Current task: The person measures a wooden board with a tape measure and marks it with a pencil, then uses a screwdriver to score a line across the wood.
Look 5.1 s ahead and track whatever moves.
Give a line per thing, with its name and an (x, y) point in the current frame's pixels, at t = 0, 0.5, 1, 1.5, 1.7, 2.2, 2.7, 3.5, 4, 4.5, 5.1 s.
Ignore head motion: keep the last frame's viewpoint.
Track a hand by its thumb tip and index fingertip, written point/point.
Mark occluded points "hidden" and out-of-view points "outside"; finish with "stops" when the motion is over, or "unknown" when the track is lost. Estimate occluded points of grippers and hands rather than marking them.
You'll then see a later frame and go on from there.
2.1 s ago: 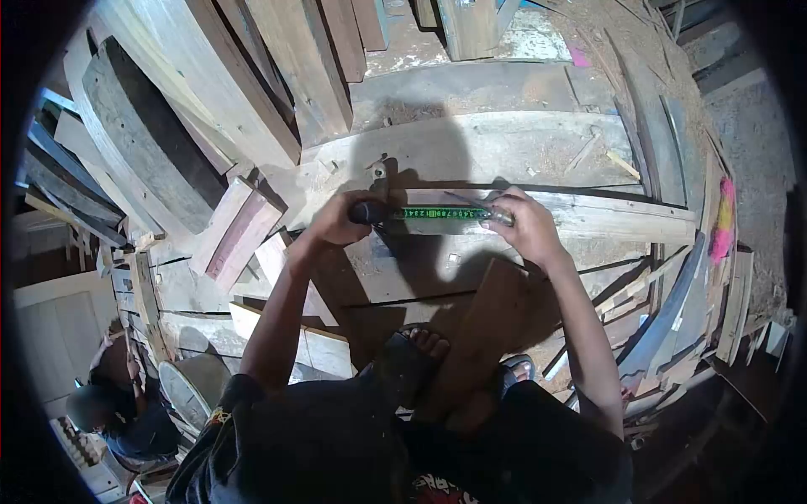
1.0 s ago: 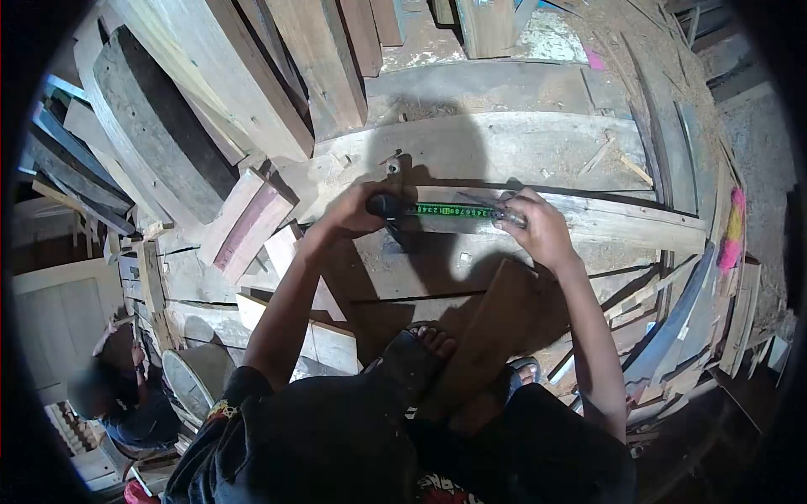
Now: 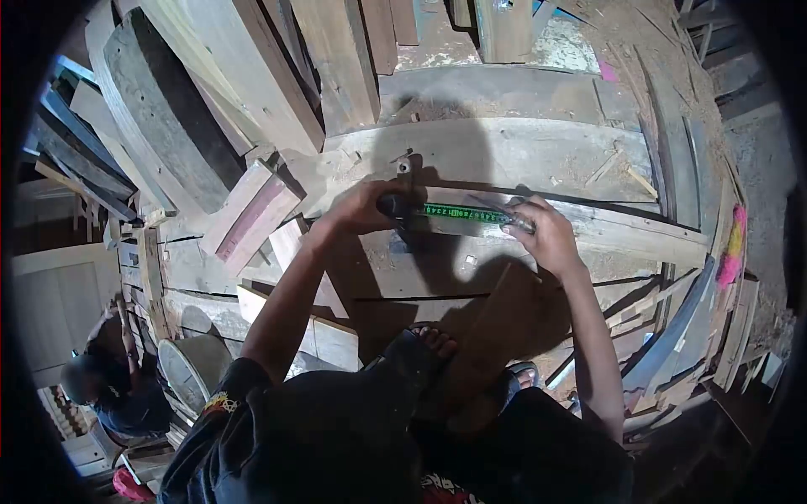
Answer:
black tape measure with green blade: (415, 207) (421, 209) (424, 207) (434, 209) (445, 205) (463, 211) (486, 217) (504, 215) (508, 217) (518, 219) (521, 220)
screwdriver with clear handle: (506, 213) (505, 213) (506, 215) (523, 222) (544, 222) (557, 228) (570, 231) (591, 227) (595, 230) stops
left hand: (400, 222)/(411, 194) (405, 211)/(408, 197) (410, 206)/(404, 195) (416, 209)/(412, 196) (428, 202)/(422, 195) (446, 210)/(457, 202) (470, 233)/(479, 209) (490, 228)/(494, 210) (504, 229)/(503, 206) (521, 226)/(513, 207) (519, 230)/(511, 205)
right hand: (509, 230)/(512, 211) (509, 229)/(509, 210) (509, 230)/(511, 210) (528, 235)/(528, 216) (549, 236)/(548, 215) (557, 239)/(557, 219) (573, 242)/(573, 223) (592, 242)/(592, 223) (597, 244)/(597, 225) stops

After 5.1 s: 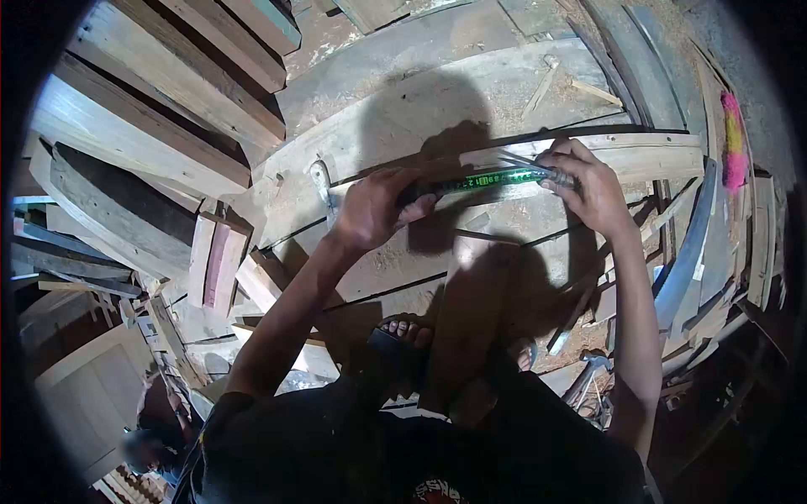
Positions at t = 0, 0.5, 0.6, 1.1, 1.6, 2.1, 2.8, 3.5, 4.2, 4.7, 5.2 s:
left hand: (433, 201)/(422, 175) (431, 213)/(428, 175) (429, 211)/(428, 171) (421, 216)/(427, 173) stops

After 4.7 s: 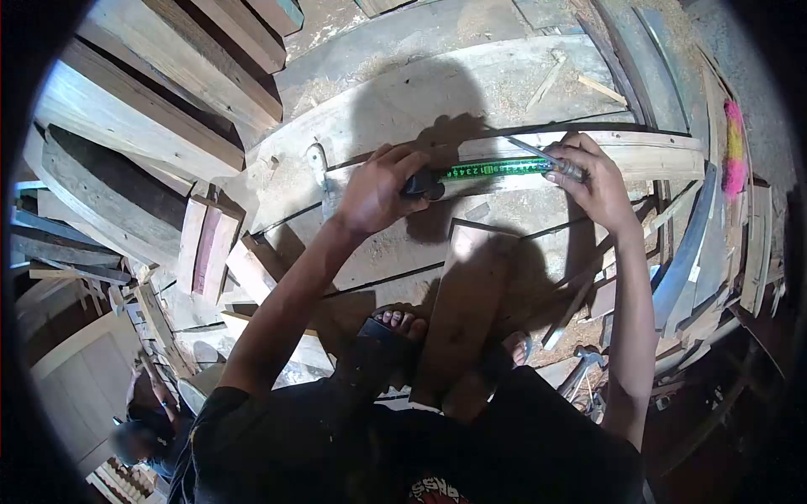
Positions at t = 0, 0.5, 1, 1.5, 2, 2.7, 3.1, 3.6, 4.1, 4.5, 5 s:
black tape measure with green blade: (440, 178) (441, 177) (440, 177) (490, 170) (518, 163) (522, 159) (527, 161) (534, 160) stops
screwdriver with clear handle: (550, 157) (551, 158) (551, 160) (547, 158) (550, 160) (550, 158) (550, 160) (582, 140) (587, 198) (574, 205) (566, 202)
left hand: (420, 203)/(427, 158) (422, 203)/(426, 160) (427, 199)/(429, 158) (442, 185)/(472, 159) (491, 209)/(541, 167) (501, 194)/(534, 167) (511, 189)/(538, 164) (514, 181)/(542, 165) (511, 174)/(542, 162) (510, 180)/(543, 164) (503, 173)/(536, 161)
right hand: (551, 177)/(551, 154) (551, 178)/(551, 154) (552, 177)/(551, 155) (552, 177)/(552, 156) (553, 179)/(552, 157) (553, 177)/(551, 156) (554, 178)/(552, 157) (574, 175)/(583, 141) (596, 232)/(599, 211) (583, 236)/(580, 208) (573, 235)/(572, 207)

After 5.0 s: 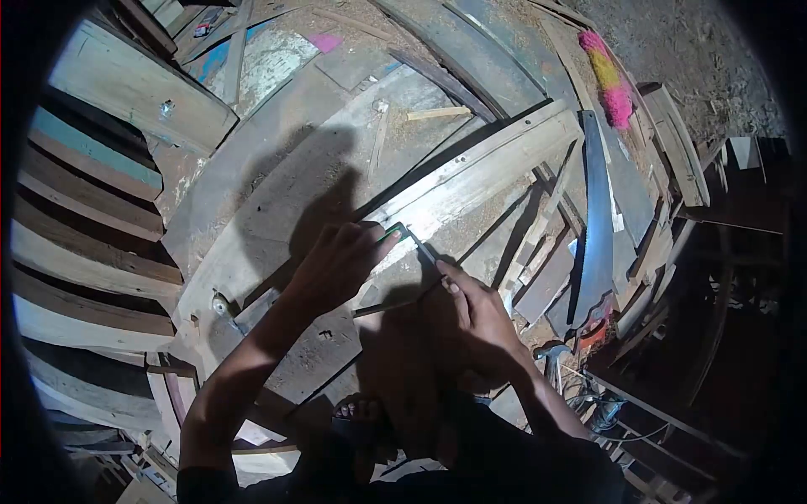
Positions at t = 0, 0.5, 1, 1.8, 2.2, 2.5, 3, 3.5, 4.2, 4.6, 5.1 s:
screwdriver with clear handle: (431, 258) (427, 250) (426, 252) (427, 254) (427, 255) (426, 257) (428, 255) (427, 257) (425, 255) (419, 244) (417, 241)
right hand: (452, 285)/(440, 259) (448, 284)/(436, 252) (451, 290)/(437, 258) (444, 291)/(435, 259) (444, 290)/(434, 261) (443, 288)/(436, 261) (445, 287)/(435, 261) (444, 286)/(435, 257) (437, 282)/(428, 253) (437, 272)/(432, 251) (435, 270)/(429, 246)

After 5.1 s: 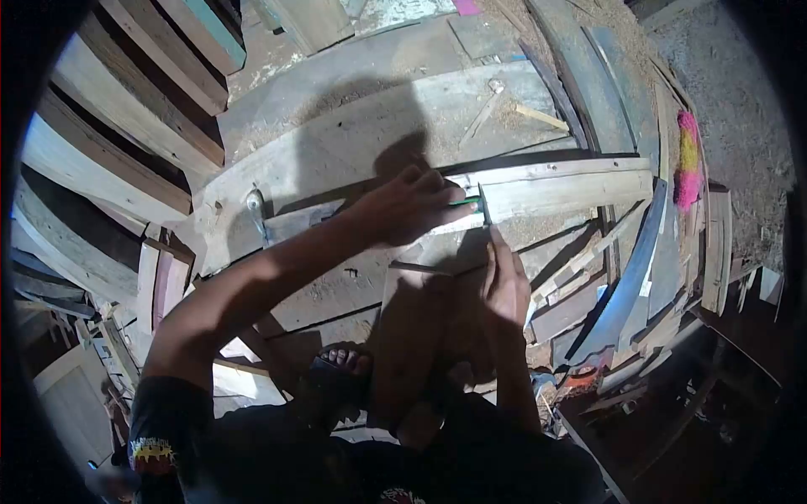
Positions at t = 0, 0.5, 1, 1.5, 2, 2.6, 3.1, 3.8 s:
black tape measure with green blade: (465, 202) (464, 202) (463, 201) (461, 202) (439, 205) (366, 212) (388, 312) (543, 327)
screwdriver with clear handle: (488, 220) (489, 225) (488, 226) (490, 236) (481, 349) (419, 321) hidden hidden
left hand: (440, 216)/(469, 205) (439, 217)/(471, 206) (438, 216)/(469, 204) (440, 217)/(469, 204) (422, 217)/(451, 204) (368, 225)/(368, 210) (371, 288)/(370, 269) (355, 236)/(355, 200)
right hand: (493, 254)/(495, 230) (494, 259)/(495, 236) (493, 261)/(495, 236) (492, 274)/(496, 248) (476, 366)/(491, 349) (436, 313)/(430, 292) (364, 341)/(363, 272) (526, 350)/(561, 323)

